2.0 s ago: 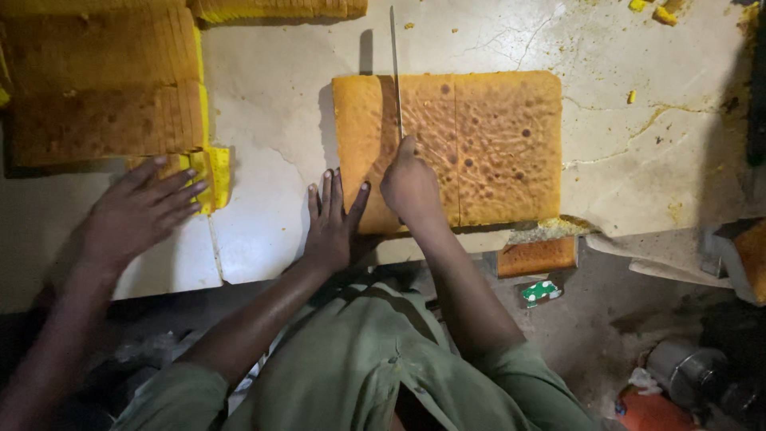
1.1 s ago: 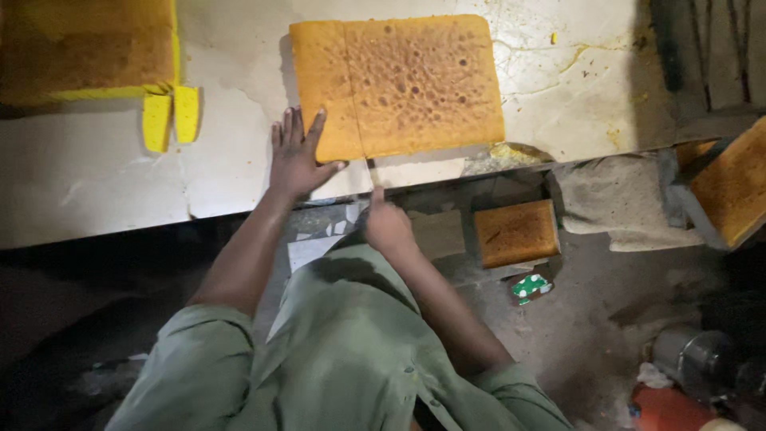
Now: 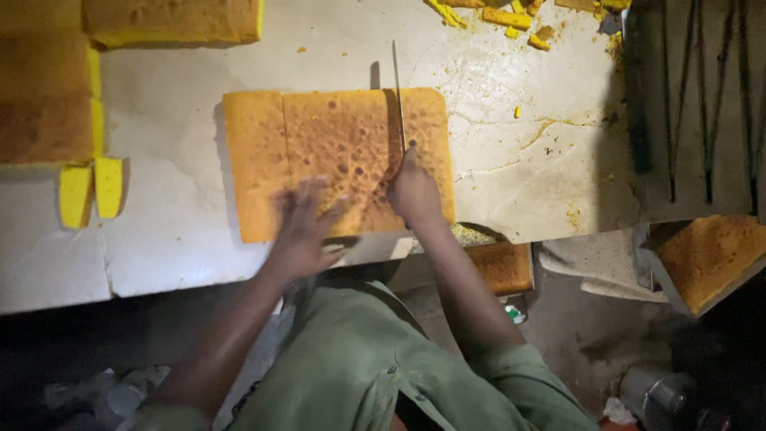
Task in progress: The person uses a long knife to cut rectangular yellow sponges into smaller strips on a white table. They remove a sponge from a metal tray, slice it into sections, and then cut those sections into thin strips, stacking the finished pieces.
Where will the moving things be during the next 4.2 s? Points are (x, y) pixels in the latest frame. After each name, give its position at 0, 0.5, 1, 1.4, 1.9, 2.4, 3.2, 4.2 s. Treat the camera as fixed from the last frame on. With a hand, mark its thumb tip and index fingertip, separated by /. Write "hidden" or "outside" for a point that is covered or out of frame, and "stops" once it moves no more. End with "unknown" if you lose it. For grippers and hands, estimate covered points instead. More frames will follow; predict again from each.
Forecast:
long knife: (400, 110) (403, 165) (412, 191) (470, 244) (522, 180) (414, 147) (367, 224) (394, 221)
large yellow sponge slab: (339, 163) (339, 163) (339, 163) (364, 161) (546, 137) (574, 138) stops
yellow sponge strip: hidden hidden hidden hidden hidden (302, 185) (287, 221) (286, 220)
left hand: (347, 252)/(343, 197) (385, 224)/(384, 179) (364, 224)/(363, 182) (294, 178)/(270, 139) (467, 107)/(478, 55) (263, 227)/(231, 206) (340, 246)/(336, 184) (361, 242)/(368, 214)
right hand: (394, 176)/(413, 152) (399, 215)/(404, 194) (413, 253)/(427, 230) (426, 291)/(441, 284) (473, 229)/(482, 220) (408, 218)/(405, 207) (380, 293)/(386, 272) (387, 293)/(402, 274)

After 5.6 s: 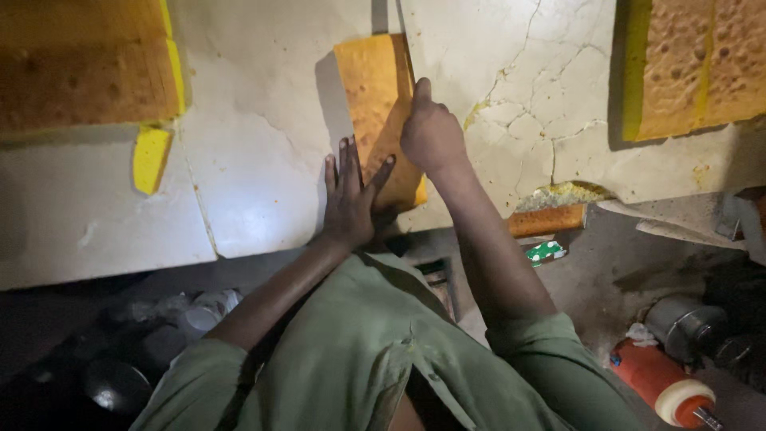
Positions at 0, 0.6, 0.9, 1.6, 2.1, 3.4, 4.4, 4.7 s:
long knife: (408, 54) (423, 161) (426, 197) (387, 218) (549, 51) (459, 130) (466, 209) (452, 145)
yellow sponge strip: (381, 120) (381, 132) (382, 123) (321, 56) (324, 67) (383, 179) stops
left hand: (393, 204)/(390, 157) (398, 190)/(387, 145) (400, 188)/(389, 142) (304, 155)/(294, 130) (378, 89)/(353, 1) (455, 179)/(448, 146) (453, 177)/(443, 134) (451, 176)/(441, 133)
right hand: (415, 121)/(424, 90) (433, 238)/(441, 213) (436, 273)/(445, 247) (461, 256)/(463, 238) (537, 131)/(544, 134) (469, 208)/(479, 181) (461, 296)/(484, 254) (449, 240)/(473, 200)

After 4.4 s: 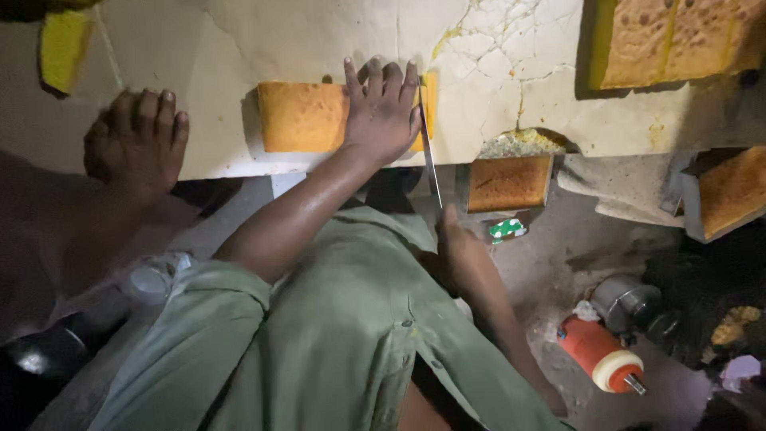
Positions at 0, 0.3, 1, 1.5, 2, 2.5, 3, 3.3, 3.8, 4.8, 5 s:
long knife: (429, 150) (419, 83) (414, 70) (410, 119) (415, 146) (401, 104) (395, 49) (405, 148) (401, 133) (378, 56) (383, 111)
yellow sponge strip: (347, 116) (348, 112) (350, 109) (352, 109) (352, 107) (353, 103) stops
left hand: (417, 112)/(409, 63) (414, 112)/(407, 60) (408, 106)/(398, 56) (405, 109)/(394, 60) (400, 108)/(390, 61) (394, 106)/(384, 56) (392, 102)/(382, 53) (390, 110)/(379, 60) (386, 106)/(373, 57) (376, 98)/(362, 51) (374, 103)/(359, 56)
right hand: (417, 241)/(444, 199) (410, 186)/(437, 145) (404, 170)/(429, 130) (409, 211)/(428, 167) (407, 242)/(429, 203) (394, 203)/(420, 157) (386, 157)/(412, 116) (398, 237)/(420, 192) (395, 223)/(417, 177) (373, 164)/(399, 113) (377, 210)/(401, 163)

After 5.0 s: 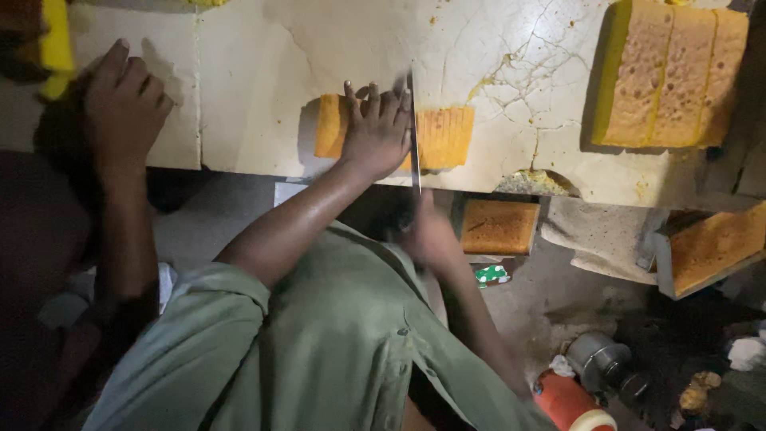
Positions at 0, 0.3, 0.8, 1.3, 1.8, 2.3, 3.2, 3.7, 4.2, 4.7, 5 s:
long knife: (414, 141) (411, 128) (409, 168) (406, 158) (402, 87) (397, 106) (387, 85) (387, 105) (382, 143) (384, 174) (377, 98)
left hand: (409, 133)/(403, 91) (408, 136)/(402, 91) (403, 135)/(396, 94) (398, 130)/(391, 89) (397, 128)/(390, 84) (390, 121)/(383, 80) (383, 126)/(378, 85) (379, 127)/(373, 85) (377, 134)/(370, 88) (373, 133)/(366, 86) (370, 128)/(363, 83)
right hand: (397, 230)/(423, 189) (402, 215)/(425, 179) (404, 246)/(421, 208) (384, 242)/(417, 193) (387, 188)/(415, 149) (379, 190)/(406, 158) (370, 192)/(399, 149) (369, 193)/(397, 152) (382, 224)/(394, 196) (363, 258)/(391, 214) (362, 191)/(386, 151)

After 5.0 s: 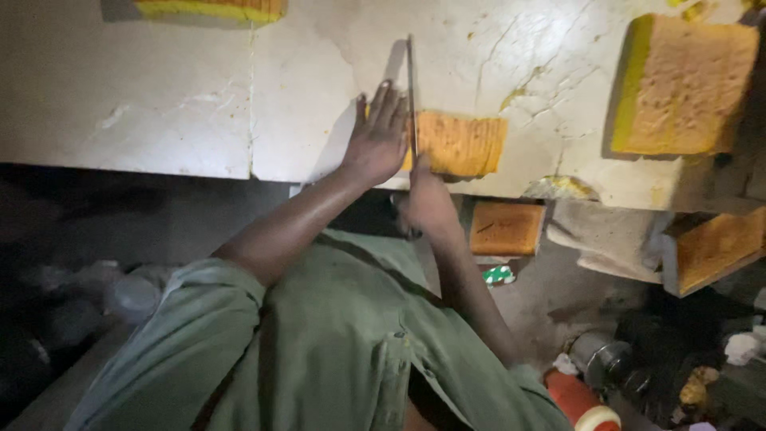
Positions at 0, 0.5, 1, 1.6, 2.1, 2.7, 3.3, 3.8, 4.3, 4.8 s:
long knife: (412, 108) (404, 151) (410, 185) (402, 162) (393, 85) (392, 88) (390, 103) (383, 171) (383, 98) (376, 150)
left hand: (406, 137)/(402, 95) (404, 137)/(399, 97) (398, 135)/(396, 96) (392, 131)/(390, 92) (387, 130)/(384, 87) (384, 128)/(384, 85) (380, 128)/(380, 84) (379, 132)/(377, 89) (365, 130)/(358, 92) (367, 134)/(368, 95)
right hand: (395, 196)/(418, 158) (397, 231)/(415, 197) (400, 261)/(422, 214) (386, 242)/(417, 196) (378, 181)/(403, 146) (374, 179)/(398, 136) (372, 192)/(394, 160) (373, 248)/(391, 211) (366, 187)/(394, 153) (355, 236)/(385, 201)

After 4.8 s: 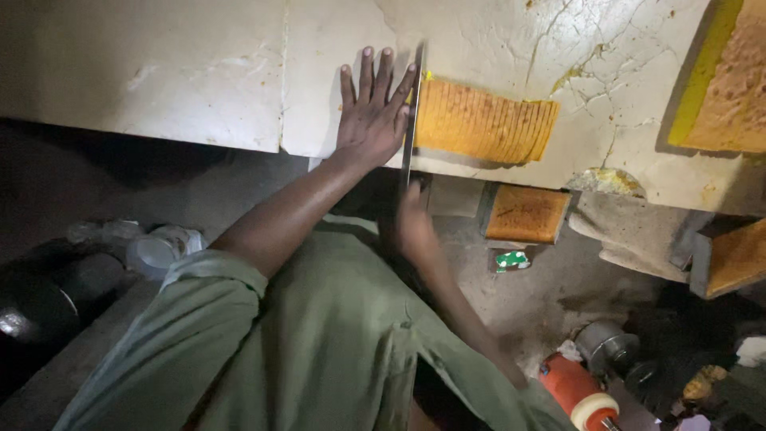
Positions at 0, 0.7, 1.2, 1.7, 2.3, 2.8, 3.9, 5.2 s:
long knife: (412, 126) (491, 97) (604, 108) (527, 30) (572, 1) outside outside outside
yellow sponge strip: (481, 122) (477, 115) (477, 115) (463, 102) (442, 9) (442, 9) (463, 28) outside
thin yellow sponge offcut: hidden (386, 85) (368, 26) outside stops
left hand: (405, 108)/(411, 64) (397, 98)/(378, 69) (388, 19)/outside (418, 129)/(419, 67) outside outside (415, 75)/(405, 0) outside
right hand: (383, 217)/(417, 182) (443, 187)/(470, 161) (549, 182)/(566, 166) (513, 114)/(523, 100) (515, 87)/(533, 70) (534, 73)/(546, 53) (521, 69)/(532, 59) (408, 39)/(416, 16)

